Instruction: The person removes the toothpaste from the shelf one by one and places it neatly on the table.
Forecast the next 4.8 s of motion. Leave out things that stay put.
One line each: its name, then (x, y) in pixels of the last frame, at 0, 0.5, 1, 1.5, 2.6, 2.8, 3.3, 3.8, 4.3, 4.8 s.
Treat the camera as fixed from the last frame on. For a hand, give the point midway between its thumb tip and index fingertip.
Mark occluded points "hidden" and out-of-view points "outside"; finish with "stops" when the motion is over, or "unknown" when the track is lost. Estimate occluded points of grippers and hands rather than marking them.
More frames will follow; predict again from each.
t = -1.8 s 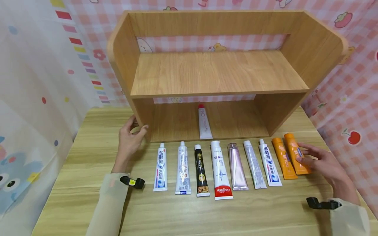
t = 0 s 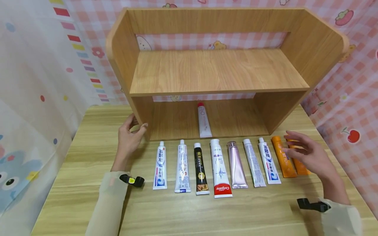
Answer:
right hand: (279, 139) (268, 134) (255, 128) (242, 124) (218, 118) (215, 118) (207, 117) (204, 116) (200, 119) (200, 122)

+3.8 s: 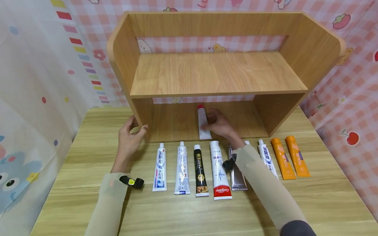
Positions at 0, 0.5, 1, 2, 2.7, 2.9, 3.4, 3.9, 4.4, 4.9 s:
pale pink toothpaste tube with red cap: (203, 123) (201, 125) (201, 127) (204, 125) (210, 128) (213, 129) (226, 137) (237, 145) (253, 149) (273, 150)
right hand: (204, 118) (199, 121) (200, 124) (204, 123) (210, 126) (214, 127) (224, 134) (235, 141) (251, 145) (270, 147)

